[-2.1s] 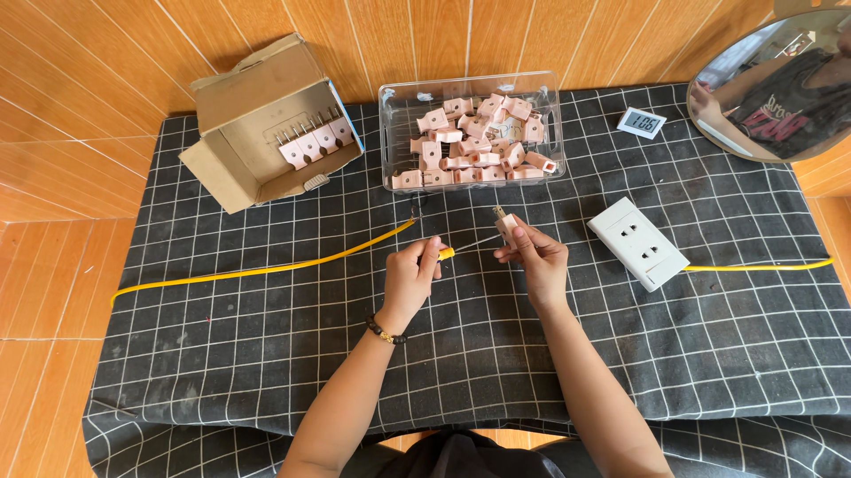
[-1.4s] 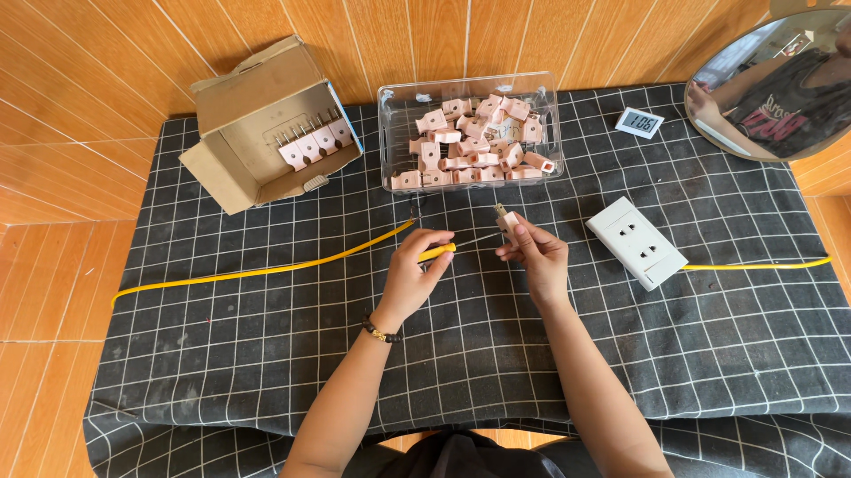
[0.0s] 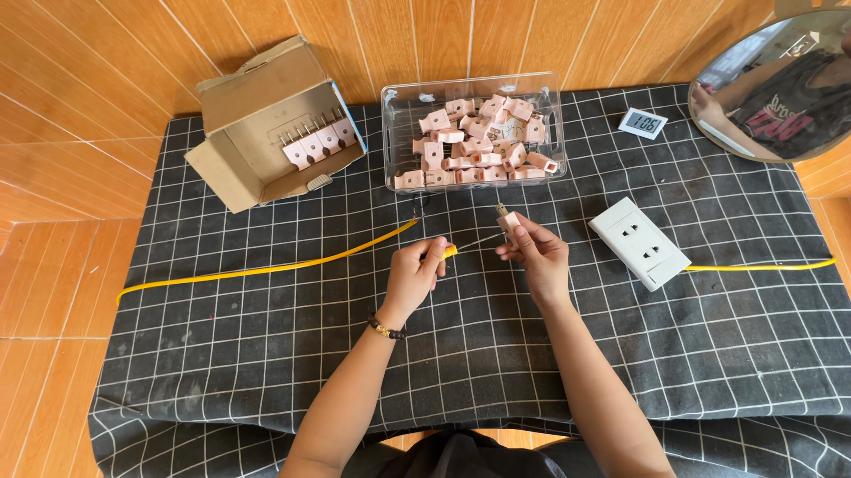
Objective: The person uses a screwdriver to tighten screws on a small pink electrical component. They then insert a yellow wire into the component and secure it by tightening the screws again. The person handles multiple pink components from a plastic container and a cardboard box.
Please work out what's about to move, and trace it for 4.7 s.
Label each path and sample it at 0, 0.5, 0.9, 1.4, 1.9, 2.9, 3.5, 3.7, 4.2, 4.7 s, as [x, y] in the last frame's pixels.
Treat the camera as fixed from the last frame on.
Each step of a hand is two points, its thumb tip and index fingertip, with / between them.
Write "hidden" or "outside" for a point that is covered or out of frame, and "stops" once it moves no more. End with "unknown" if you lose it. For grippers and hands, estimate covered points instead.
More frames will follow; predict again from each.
pink plug housing base: [508, 227] [510, 225] [509, 224] [525, 218] [529, 224] [520, 224] [510, 223] stops
pink plug cover: [515, 223] [516, 223] [513, 221] [530, 215] hidden hidden [519, 222] [513, 227] stops
left hand: [442, 242]/[451, 249] [454, 251]/[455, 241] [443, 241]/[451, 248] [459, 254]/[458, 238] [459, 254]/[461, 241] [459, 256]/[462, 248] [449, 251]/[452, 237] [439, 242]/[447, 244] [444, 246]/[450, 245] [435, 240]/[444, 248]
right hand: [517, 227]/[514, 214] [517, 227]/[516, 214] [513, 228]/[515, 213] [531, 222]/[531, 206] [545, 220]/[526, 206] [535, 227]/[522, 206] [517, 232]/[518, 209] stops

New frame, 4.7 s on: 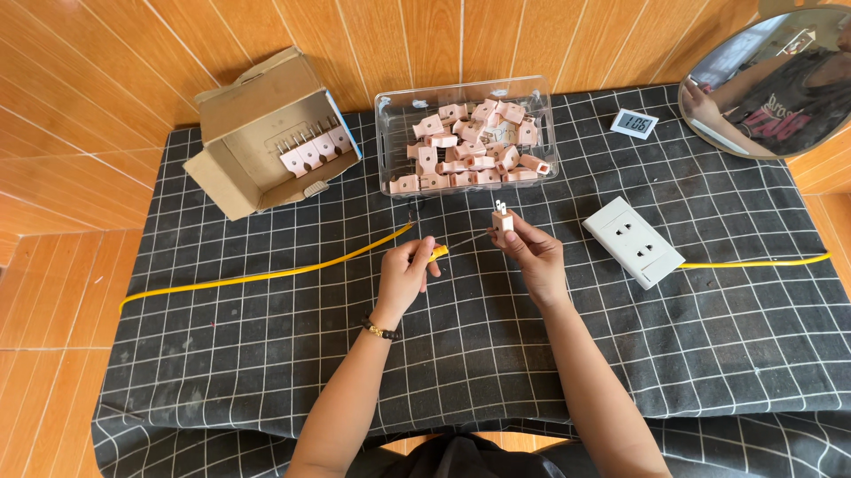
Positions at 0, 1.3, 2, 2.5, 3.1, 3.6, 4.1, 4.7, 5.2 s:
left hand: [431, 240]/[441, 248] [444, 252]/[446, 238] [430, 242]/[439, 244] [427, 240]/[436, 242] [436, 244]/[441, 246] [429, 242]/[436, 244] [428, 240]/[436, 240] [444, 248]/[443, 237] [449, 250]/[449, 242]

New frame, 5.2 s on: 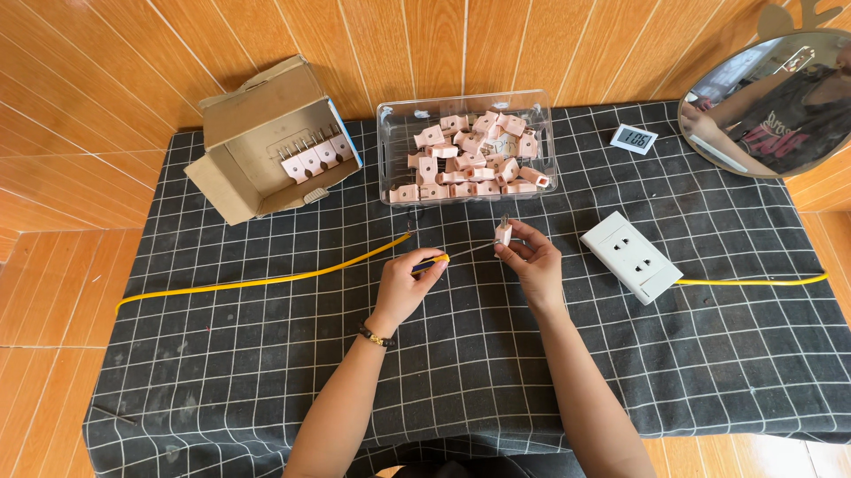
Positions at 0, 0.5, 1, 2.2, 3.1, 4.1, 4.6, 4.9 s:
pink plug housing base: [501, 235] [502, 234] [498, 235] [480, 243] stops
pink plug cover: [507, 235] [509, 235] [510, 234] [543, 233] stops
right hand: [496, 248]/[511, 221] [497, 246]/[515, 221] [500, 243]/[514, 222] [530, 235]/[546, 214] [500, 254]/[497, 248] [516, 237]/[512, 230] [503, 242]/[502, 237] [506, 240]/[504, 236]

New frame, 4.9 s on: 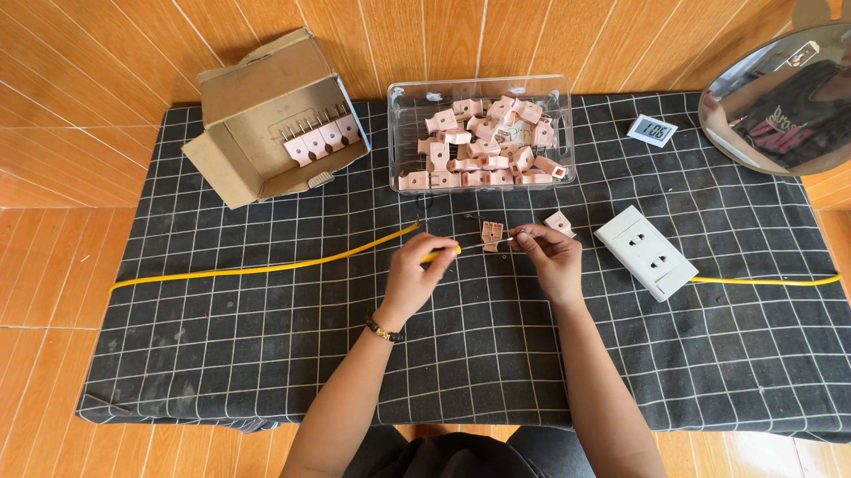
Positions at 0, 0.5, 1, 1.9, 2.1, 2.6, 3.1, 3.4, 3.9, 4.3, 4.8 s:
metal plug prong: [512, 239] [513, 241] [510, 241] [530, 227] [521, 224] hidden hidden hidden [521, 220] stops
metal plug prong: [471, 215] [471, 215] [471, 215] [471, 215] [471, 215] [471, 215] [472, 217] [491, 230] [469, 252] stops
left hand: [452, 248]/[458, 241] [444, 242]/[447, 243] [444, 243]/[448, 247] [446, 241]/[447, 243] [444, 240]/[446, 242] [440, 239]/[442, 241] [439, 242]/[442, 243] [442, 241]/[444, 242] [462, 256]/[463, 245] stops
right hand: [519, 233]/[517, 228] [515, 236]/[514, 230] [514, 237]/[513, 231] [530, 232]/[533, 222] [531, 234]/[539, 217] [476, 251]/[477, 232] [482, 227]/[473, 220] [495, 236]/[491, 230] [471, 260]/[470, 253] [472, 257]/[473, 246] [470, 252]/[470, 246]

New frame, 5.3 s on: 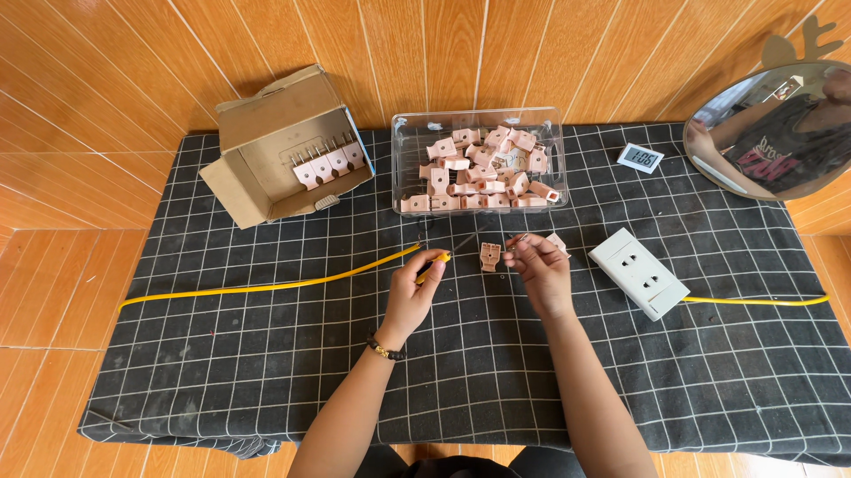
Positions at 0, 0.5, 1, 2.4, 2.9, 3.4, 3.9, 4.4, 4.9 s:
yellow-handled screwdriver: [440, 260] [444, 266] [449, 273] [446, 271] [444, 271] [443, 269] [445, 269] [442, 270] [459, 290]
metal plug prong: [512, 246] [518, 246] [514, 245] [512, 246] [508, 249] [510, 248] [511, 247] [510, 247] [543, 233]
left hand: [443, 265]/[448, 258] [449, 270]/[450, 255] [454, 276]/[455, 265] [447, 275]/[454, 262] [448, 272]/[451, 261] [446, 270]/[449, 258] [450, 272]/[452, 258] [450, 271]/[451, 260] [466, 294]/[469, 286]
right hand: [522, 243]/[517, 238] [529, 245]/[523, 239] [526, 247]/[519, 241] [516, 251]/[514, 247] [511, 251]/[509, 248] [510, 251]/[507, 247] [512, 249]/[510, 246] [510, 249]/[508, 246] [541, 236]/[538, 233]

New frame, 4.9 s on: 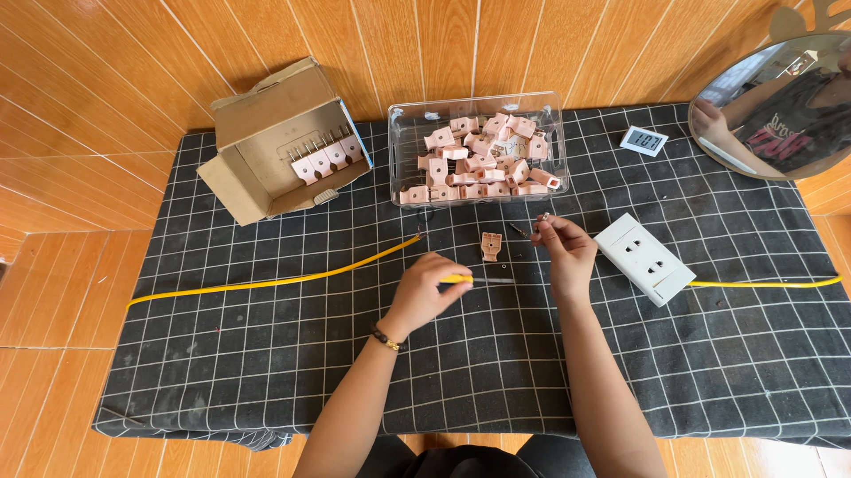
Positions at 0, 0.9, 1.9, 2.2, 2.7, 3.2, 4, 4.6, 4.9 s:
yellow-handled screwdriver: [460, 279] [470, 294] stops
metal plug prong: [544, 219] [529, 225] [520, 228] [510, 236] [495, 250] [488, 256] stops
yellow wire with stripped end: [277, 281] [277, 281] [281, 288] [291, 290] [300, 293] stops
left hand: [468, 283]/[470, 274] [444, 258]/[448, 253] [426, 252]/[429, 238] [447, 262]/[453, 244] [466, 276]/[473, 263] stops
right hand: [542, 222]/[540, 219] [529, 227]/[527, 225] [524, 232]/[522, 227] [511, 239]/[510, 236] [499, 249]/[495, 245] [494, 253]/[492, 249] [494, 255]/[490, 251] [488, 258]/[487, 255] [485, 260]/[484, 258]

